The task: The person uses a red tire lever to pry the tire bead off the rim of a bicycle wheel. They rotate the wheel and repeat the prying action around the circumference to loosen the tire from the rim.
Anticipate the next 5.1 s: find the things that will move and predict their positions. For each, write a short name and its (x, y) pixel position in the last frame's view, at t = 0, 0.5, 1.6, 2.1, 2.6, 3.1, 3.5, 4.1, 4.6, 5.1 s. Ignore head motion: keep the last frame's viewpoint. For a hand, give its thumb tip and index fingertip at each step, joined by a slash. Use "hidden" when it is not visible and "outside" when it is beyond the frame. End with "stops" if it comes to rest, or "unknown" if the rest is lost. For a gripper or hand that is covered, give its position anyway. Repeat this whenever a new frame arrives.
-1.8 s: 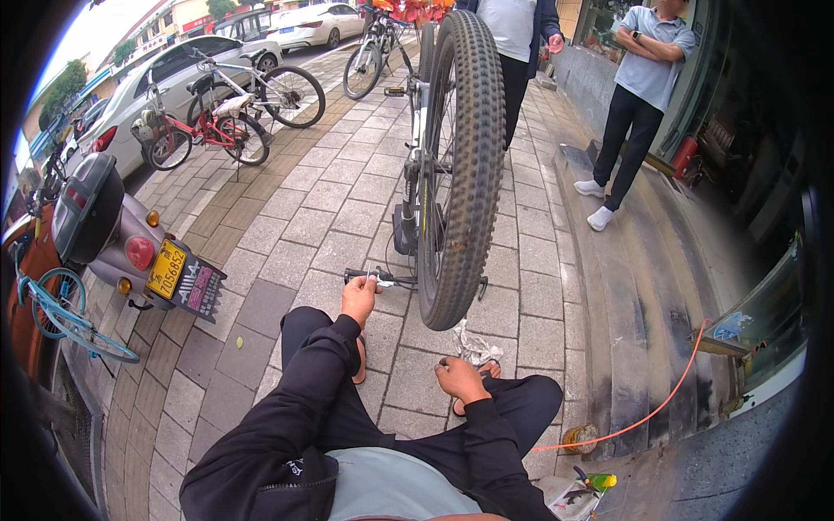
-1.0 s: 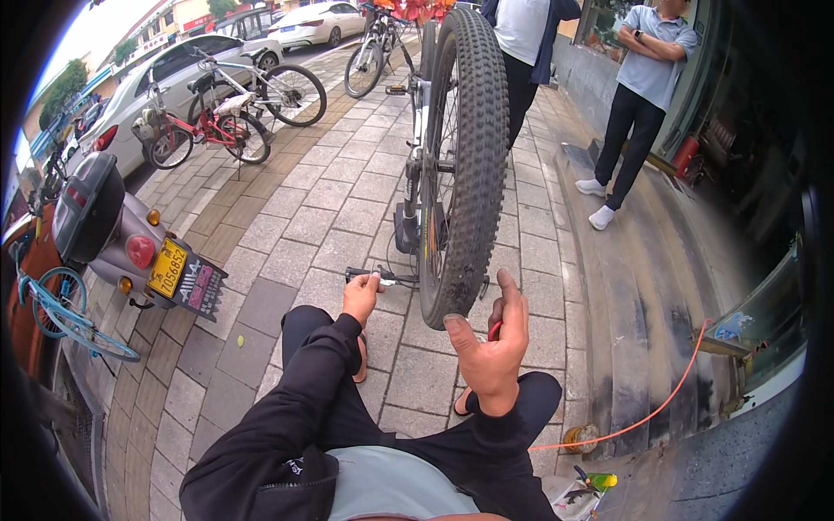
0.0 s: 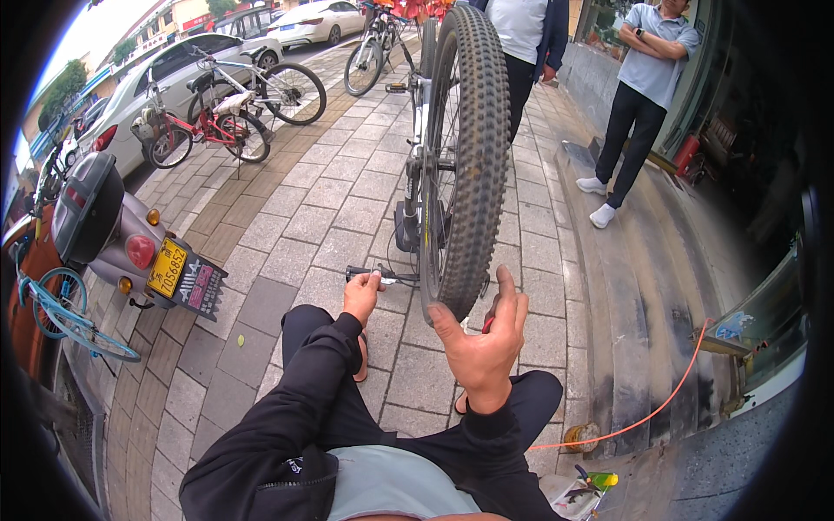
bicycle wheel with knobby black tire: (464, 165) (465, 165) (465, 165) (466, 179) (469, 206) (486, 192) (476, 185) (455, 201) hidden hidden
small red tool: (490, 318) (491, 318) (489, 317) (470, 332) (488, 325) (489, 349) hidden hidden hidden hidden
thin silver metal tool: (380, 276) (380, 276) (381, 275) (381, 277) hidden hidden hidden (257, 299) (194, 381) (280, 384)
left hand: (378, 272)/(380, 279) (378, 272)/(381, 280) (378, 272)/(381, 279) (379, 273)/(383, 280) (382, 262)/(388, 274) (404, 230)/(417, 235) (403, 233)/(417, 241) (243, 290)/(267, 282) (186, 381)/(191, 373) (260, 366)/(276, 370)
right hand: (430, 311)/(505, 272) (431, 311)/(505, 272) (429, 309)/(504, 271) (430, 315)/(469, 293) (438, 316)/(481, 284) (462, 342)/(475, 329) (491, 327)/(511, 309) (451, 313)/(477, 282) (444, 302)/(453, 284) (345, 341)/(360, 345)

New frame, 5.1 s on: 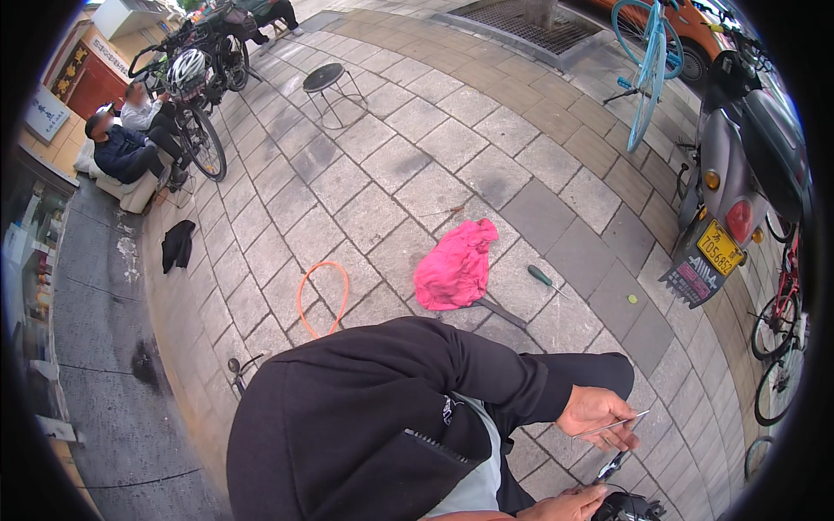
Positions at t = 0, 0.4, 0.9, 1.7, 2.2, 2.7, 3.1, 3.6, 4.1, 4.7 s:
small red tool: hidden (606, 426) (604, 410) (599, 386) (597, 391) (598, 398) (599, 397) (599, 398) (598, 399) hidden
thin silver metal tool: (612, 425) (599, 416) (614, 399) (611, 385) (611, 387) (608, 393) (608, 393) (608, 394) (605, 395) (611, 374)
left hand: (638, 413)/(627, 431) (625, 403)/(623, 420) (627, 389)/(619, 406) (625, 363)/(619, 381) (623, 371)/(614, 385) (623, 379)/(611, 392) (626, 381)/(615, 392) (625, 381)/(615, 392) (626, 383)/(614, 393) (623, 372)/(630, 368)
right hand: (603, 488)/(589, 485) (621, 423)/(628, 413) (606, 407)/(610, 400) (595, 405)/(600, 391) (596, 406)/(597, 395) (596, 407)/(597, 394) (601, 406)/(601, 395) (600, 407)/(599, 395) (599, 408)/(599, 396) (598, 414)/(596, 410)

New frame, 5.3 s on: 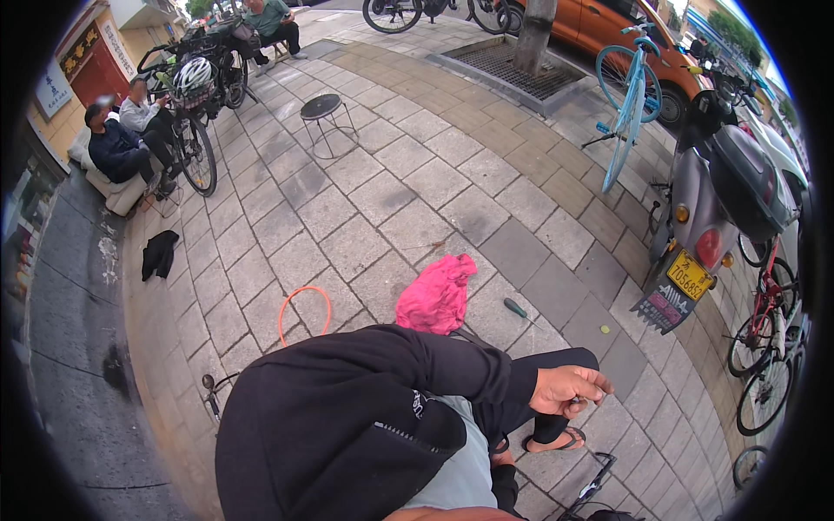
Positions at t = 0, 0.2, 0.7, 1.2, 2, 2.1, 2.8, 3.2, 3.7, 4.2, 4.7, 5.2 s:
thin silver metal tool: (590, 397) (598, 402) (621, 419) (604, 448) (299, 184) (260, 156) (391, 287) (448, 337) (447, 325) (403, 256) (379, 283) (454, 349)
left hand: (601, 398)/(610, 394) (608, 403)/(617, 399) (628, 425)/(635, 421) (616, 452)/(624, 451) (292, 171)/(273, 160) (254, 144)/(232, 136) (402, 204)/(397, 211) (454, 316)/(448, 325) (452, 305)/(444, 315) (398, 214)/(395, 234) (356, 217)/(367, 245) (463, 318)/(454, 333)
right hand: (485, 437)/(479, 437) (488, 436)/(482, 436) (493, 437)/(497, 439) (495, 448)/(497, 452) (488, 426)/(492, 431) (488, 425)/(492, 431) (486, 429)/(491, 434) (486, 450)/(488, 451) stops

